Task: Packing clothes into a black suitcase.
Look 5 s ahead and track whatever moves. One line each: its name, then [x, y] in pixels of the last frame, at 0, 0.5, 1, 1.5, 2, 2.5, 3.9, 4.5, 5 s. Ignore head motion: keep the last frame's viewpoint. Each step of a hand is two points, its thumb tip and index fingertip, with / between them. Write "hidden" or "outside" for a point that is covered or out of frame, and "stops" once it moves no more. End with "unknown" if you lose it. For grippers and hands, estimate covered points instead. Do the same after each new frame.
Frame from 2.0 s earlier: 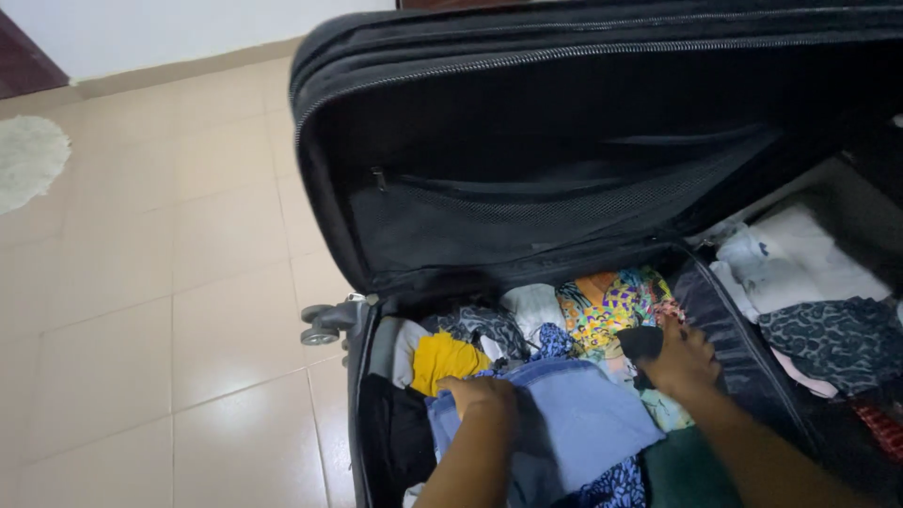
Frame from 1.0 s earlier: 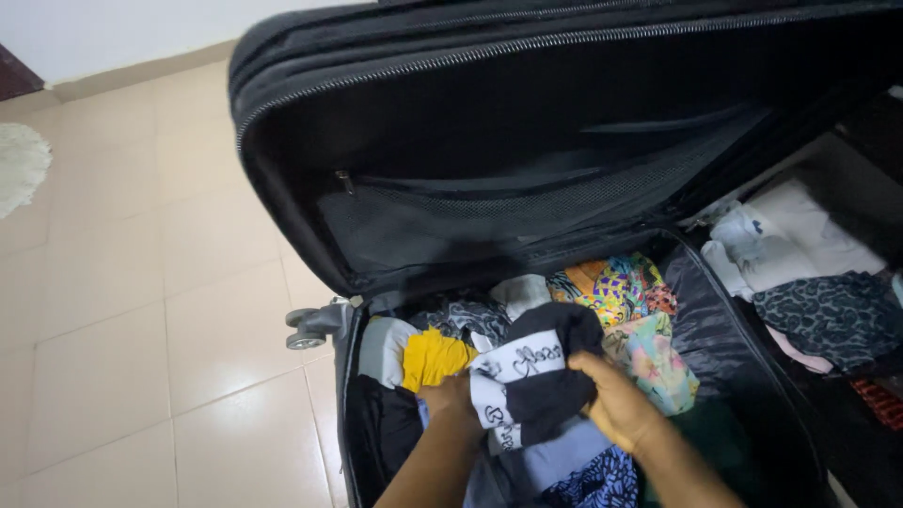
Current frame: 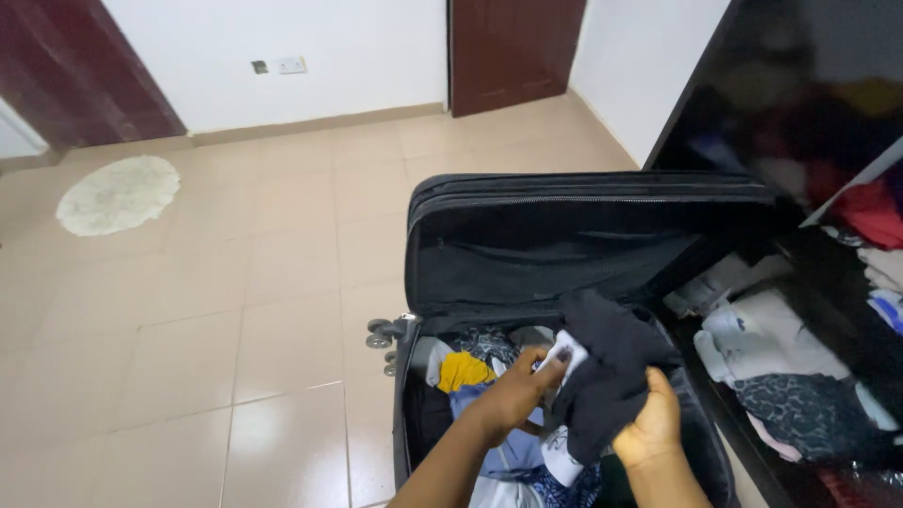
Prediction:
black shorts with white lettered waistband: [604, 378] [598, 376] [604, 380] [573, 413] [568, 417] [564, 401] [552, 411] [554, 451] [586, 413]
left hand: [561, 355]/[557, 361] [568, 346]/[562, 350] [566, 318]/[566, 309] [579, 357]/[600, 350] [552, 424]/[556, 378] [480, 380]/[488, 367] [566, 385]/[580, 398] [557, 473]/[558, 422] [577, 482]/[595, 438]
right hand: [641, 361]/[617, 349] [628, 366]/[607, 366] [652, 340]/[626, 332] [584, 394]/[599, 323] [618, 347]/[592, 330] [646, 363]/[633, 334] [568, 409]/[579, 366] [584, 395]/[578, 369] [628, 358]/[632, 322]

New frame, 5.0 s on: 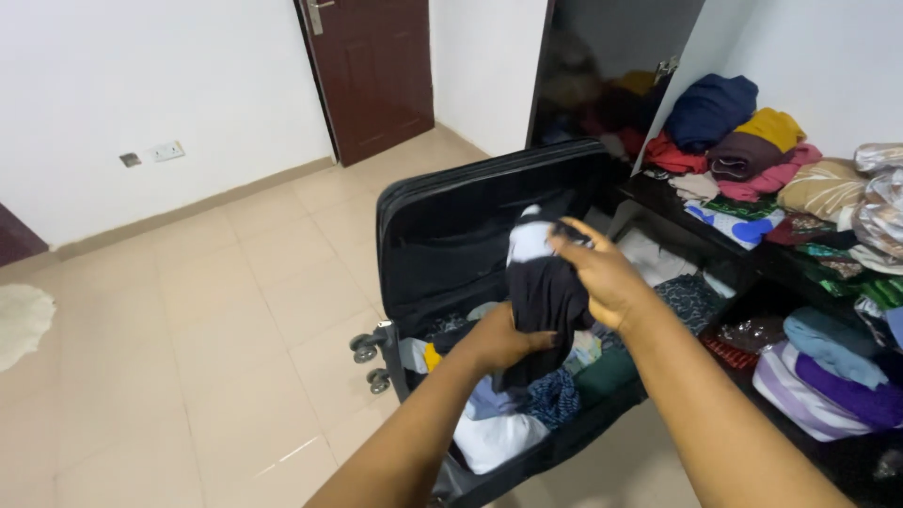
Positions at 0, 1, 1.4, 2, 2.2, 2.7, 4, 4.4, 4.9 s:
black shorts with white lettered waistband: [543, 294] [524, 312] [545, 310] [540, 310] [540, 316] [543, 316] [539, 309] [542, 309] [532, 309]
left hand: [554, 343]/[555, 314] [524, 267]/[520, 272] [548, 310]/[551, 305] [551, 284]/[530, 254] [545, 301]/[530, 267] [536, 278]/[538, 280] [484, 255]/[497, 263] [480, 243]/[524, 267] [483, 238]/[537, 266]
right hand: [556, 240]/[550, 222] [539, 300]/[539, 284] [570, 271]/[584, 250] [552, 283]/[552, 262] [559, 279]/[557, 263] [564, 277]/[563, 260] [603, 266]/[583, 261] [607, 272]/[586, 258] [540, 274]/[541, 244]

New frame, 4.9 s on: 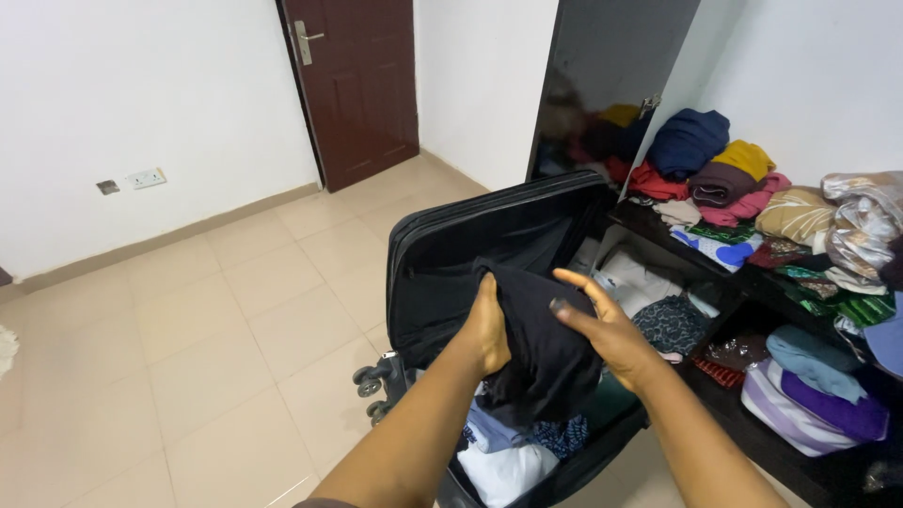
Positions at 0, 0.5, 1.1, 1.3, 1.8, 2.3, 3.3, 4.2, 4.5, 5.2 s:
black shorts with white lettered waistband: [545, 343] [553, 345] [565, 366] [561, 372] [578, 317] [549, 316] [555, 307] [550, 310] [559, 321] [598, 363]
left hand: [491, 270]/[545, 297] [553, 316]/[529, 314] [555, 293]/[545, 305] [557, 292]/[559, 308] [507, 281]/[513, 313] [488, 275]/[555, 277] [502, 269]/[541, 277] [483, 283]/[555, 290] [512, 279]/[566, 295] [574, 317]/[585, 327]
right hand: [554, 308]/[552, 277] [581, 301]/[572, 266] [566, 338]/[567, 292] [560, 342]/[559, 304] [609, 265]/[593, 257] [562, 281]/[544, 290] [565, 292]/[563, 285] [568, 293]/[574, 283] [583, 299]/[577, 292] [642, 321]/[604, 326]

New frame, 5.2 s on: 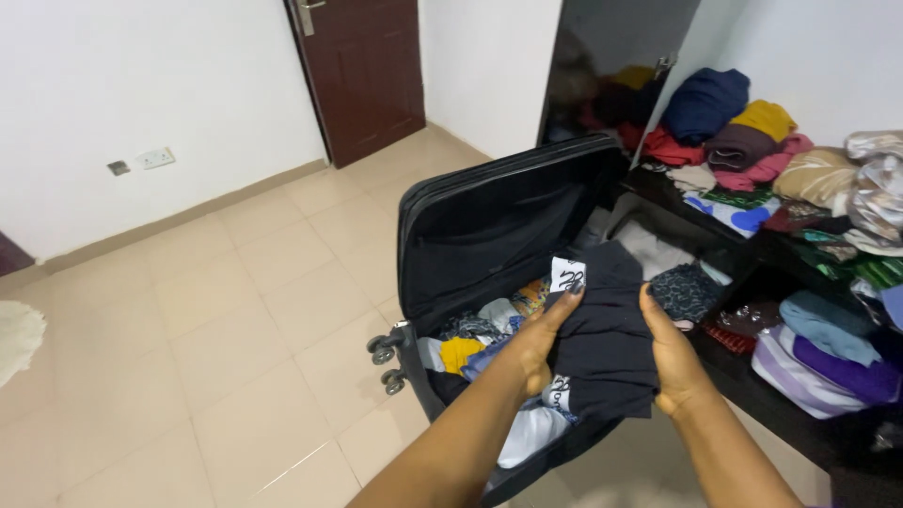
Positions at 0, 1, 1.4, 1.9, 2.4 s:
black shorts with white lettered waistband: [602, 334] [623, 363] [592, 336] [557, 309] [611, 288]
left hand: [578, 289]/[589, 299] [614, 326]/[594, 323] [582, 308]/[573, 310] [541, 287]/[519, 293] [599, 292]/[584, 293]
right hand: [647, 291]/[609, 297] [670, 322]/[653, 323] [627, 325]/[603, 324] [586, 312]/[560, 319] [640, 286]/[625, 285]

